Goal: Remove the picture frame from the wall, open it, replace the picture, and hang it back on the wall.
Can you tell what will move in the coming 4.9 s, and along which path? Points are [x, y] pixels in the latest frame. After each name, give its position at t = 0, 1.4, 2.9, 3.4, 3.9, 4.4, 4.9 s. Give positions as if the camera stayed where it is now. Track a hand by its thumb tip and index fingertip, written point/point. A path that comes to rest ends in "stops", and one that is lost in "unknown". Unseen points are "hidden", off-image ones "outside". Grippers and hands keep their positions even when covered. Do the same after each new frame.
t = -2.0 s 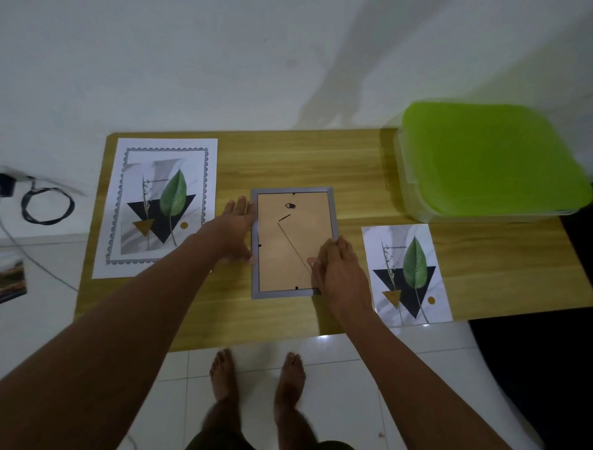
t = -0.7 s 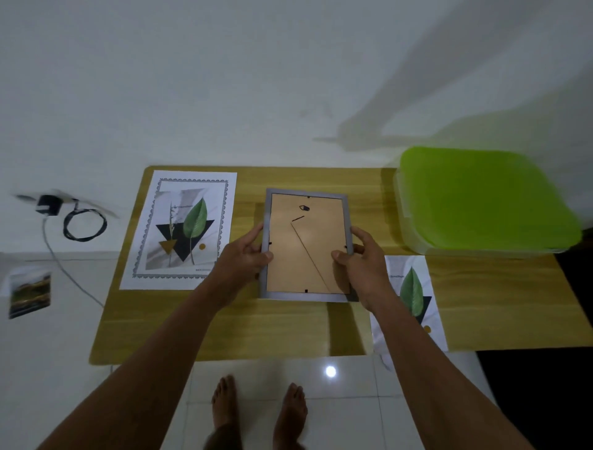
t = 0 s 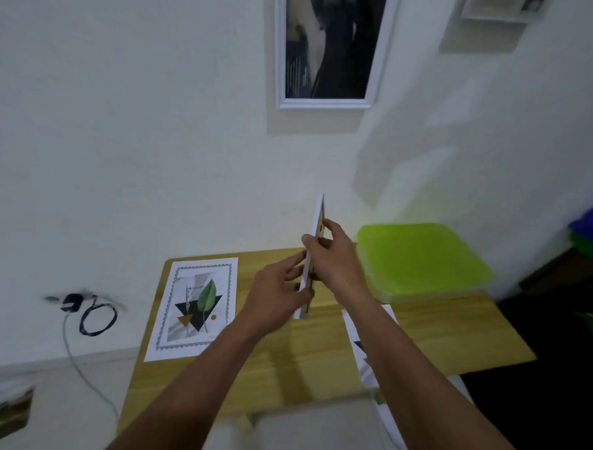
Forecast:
small gray picture frame: [311, 255] outside outside stops
left hand: [311, 293]/[310, 248] outside outside outside outside outside outside
right hand: [302, 234]/[317, 218] outside outside outside outside outside outside

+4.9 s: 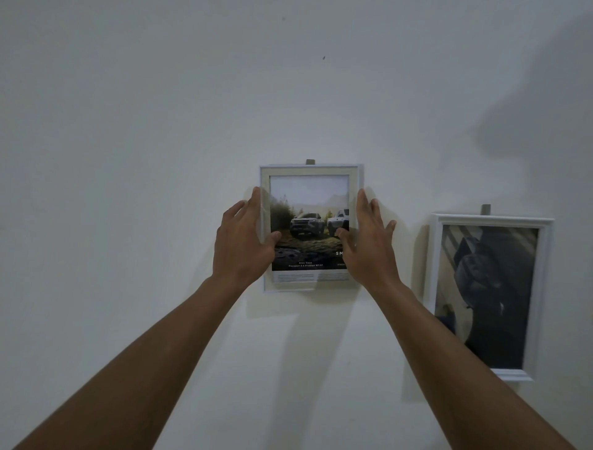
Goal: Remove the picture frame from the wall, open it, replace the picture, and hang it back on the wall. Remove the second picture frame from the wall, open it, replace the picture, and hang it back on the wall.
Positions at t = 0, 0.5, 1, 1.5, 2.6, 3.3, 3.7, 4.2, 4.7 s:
large white picture frame: [485, 296] [485, 296] [485, 296] [485, 296] [485, 295] [501, 306] outside outside outside
dark truck poster: [485, 296] [485, 296] [485, 296] [485, 296] [481, 295] [490, 304] [504, 444] outside outside
left hand: [279, 232]/[253, 186] [275, 228]/[251, 188] [266, 229]/[256, 188] [274, 226]/[252, 187] [443, 299]/[428, 272] [449, 308]/[440, 263] outside/[420, 407] outside outside
right hand: [345, 228]/[366, 191] [348, 233]/[366, 196] [344, 233]/[366, 199] [340, 237]/[366, 199] [537, 300]/[553, 271] [559, 313]/[573, 275] outside outside outside

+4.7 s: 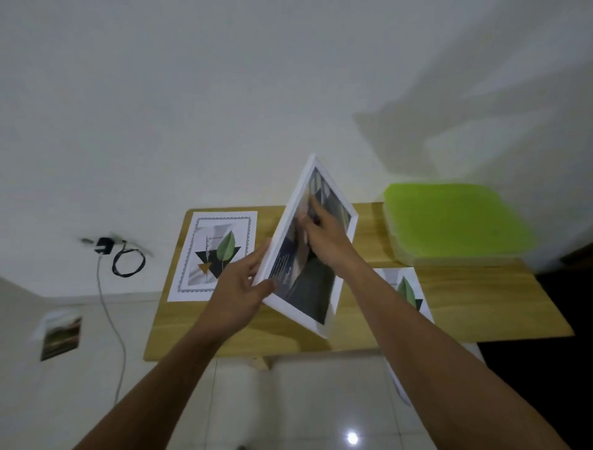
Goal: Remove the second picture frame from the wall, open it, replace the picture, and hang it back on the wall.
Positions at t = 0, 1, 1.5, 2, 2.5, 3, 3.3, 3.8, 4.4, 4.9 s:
large white picture frame: [307, 246] [319, 258] [309, 275] stops
brown backing board: hidden [319, 259] [309, 275] [310, 279] [311, 281] [313, 282] [313, 281] [312, 269] [309, 271] [315, 263]
left hand: [278, 281]/[273, 235] [290, 275]/[285, 255] [293, 290]/[272, 277] [276, 270]/[270, 255] [269, 255]/[269, 235] [270, 253]/[271, 234] [270, 254]/[272, 235] [279, 241]/[278, 231] [274, 245]/[271, 229] [278, 227]/[274, 208]
right hand: [300, 212]/[312, 192] [356, 246]/[355, 221] [342, 267]/[345, 252] [328, 258]/[330, 246] [308, 236]/[308, 238] [308, 233]/[312, 235] [309, 230]/[315, 229] [310, 221]/[312, 223] [330, 239]/[344, 228] [348, 249]/[365, 218]

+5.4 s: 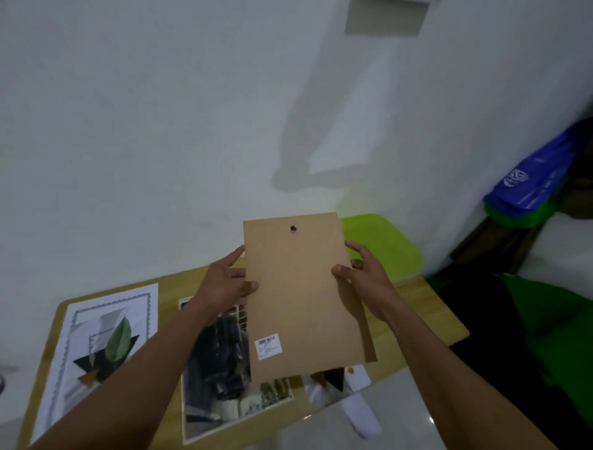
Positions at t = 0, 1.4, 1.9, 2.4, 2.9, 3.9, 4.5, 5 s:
brown backing board: [302, 293] [344, 261] stops
dark truck poster: [230, 362] [230, 362] [230, 362] [229, 348] [230, 348] [224, 346] [215, 332] [220, 308]
left hand: [259, 287]/[246, 246] [313, 252]/[295, 243] [238, 301]/[230, 293] [210, 384]/[198, 364] [208, 387]/[192, 366] [196, 385]/[185, 365] [174, 349]/[169, 321] [216, 329]/[208, 287]
right hand: [336, 271]/[343, 244] [365, 240]/[364, 229] [285, 274]/[287, 265] [256, 366]/[259, 343] [257, 365]/[263, 330] [252, 341]/[254, 312] [248, 330]/[259, 301] [206, 280]/[207, 269]

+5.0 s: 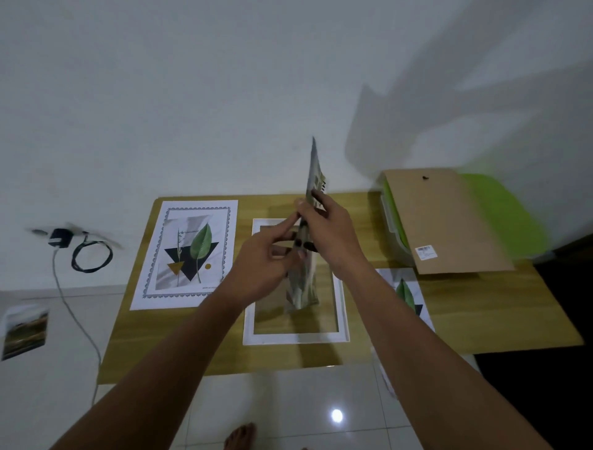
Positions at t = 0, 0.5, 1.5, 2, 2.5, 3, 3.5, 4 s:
dark truck poster: [308, 232] [318, 249] [400, 352] [405, 334] [404, 335] [414, 331] stops
green leaf art print: [188, 251] [188, 251] [188, 251] [188, 251] [188, 251] [188, 251] [188, 251] [176, 244]
left hand: [303, 250]/[302, 206] [277, 237]/[250, 211] [367, 339]/[357, 307] [378, 322]/[367, 305] [391, 330]/[377, 297] [304, 286]/[288, 261] [165, 264]/[162, 246] [180, 259]/[184, 235]
right hand: [301, 198]/[302, 188] [370, 215]/[372, 186] [437, 339]/[441, 308] [442, 325]/[448, 308] [436, 322]/[440, 300] [349, 279]/[352, 261] [207, 262]/[218, 246] [179, 285]/[211, 246]

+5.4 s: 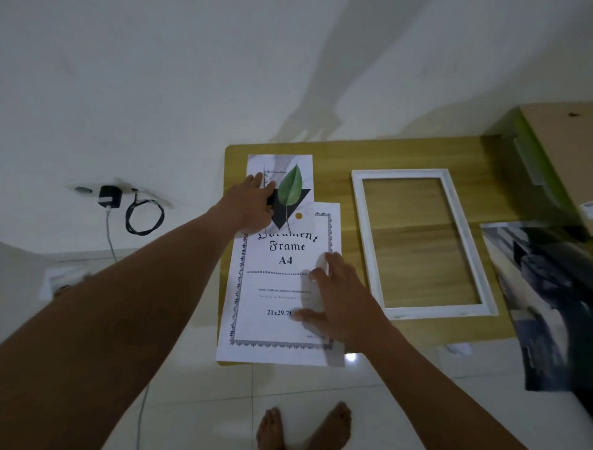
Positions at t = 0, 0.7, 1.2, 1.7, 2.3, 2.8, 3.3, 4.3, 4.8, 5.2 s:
A4 Document Frame sheet: [283, 278] [286, 299] [286, 301] [275, 312] [304, 237] [374, 234] [428, 252] [415, 241] [418, 236] [415, 234]
green leaf art print: [280, 193] [283, 180] stops
left hand: [271, 205]/[271, 175] [276, 189]/[272, 160] [268, 255]/[261, 227] [231, 283]/[215, 269] [275, 220]/[264, 201] [317, 215]/[305, 206] [400, 227]/[377, 199] [407, 252]/[382, 215] [418, 259]/[385, 217] [412, 261]/[382, 216]
right hand: [291, 313]/[310, 269] [295, 322]/[306, 265] [295, 330]/[304, 271] [294, 320]/[317, 276] [286, 287]/[294, 232] [473, 245]/[477, 173] [497, 242]/[507, 203] [443, 239]/[446, 212] [449, 248]/[450, 218] [446, 254]/[448, 217]

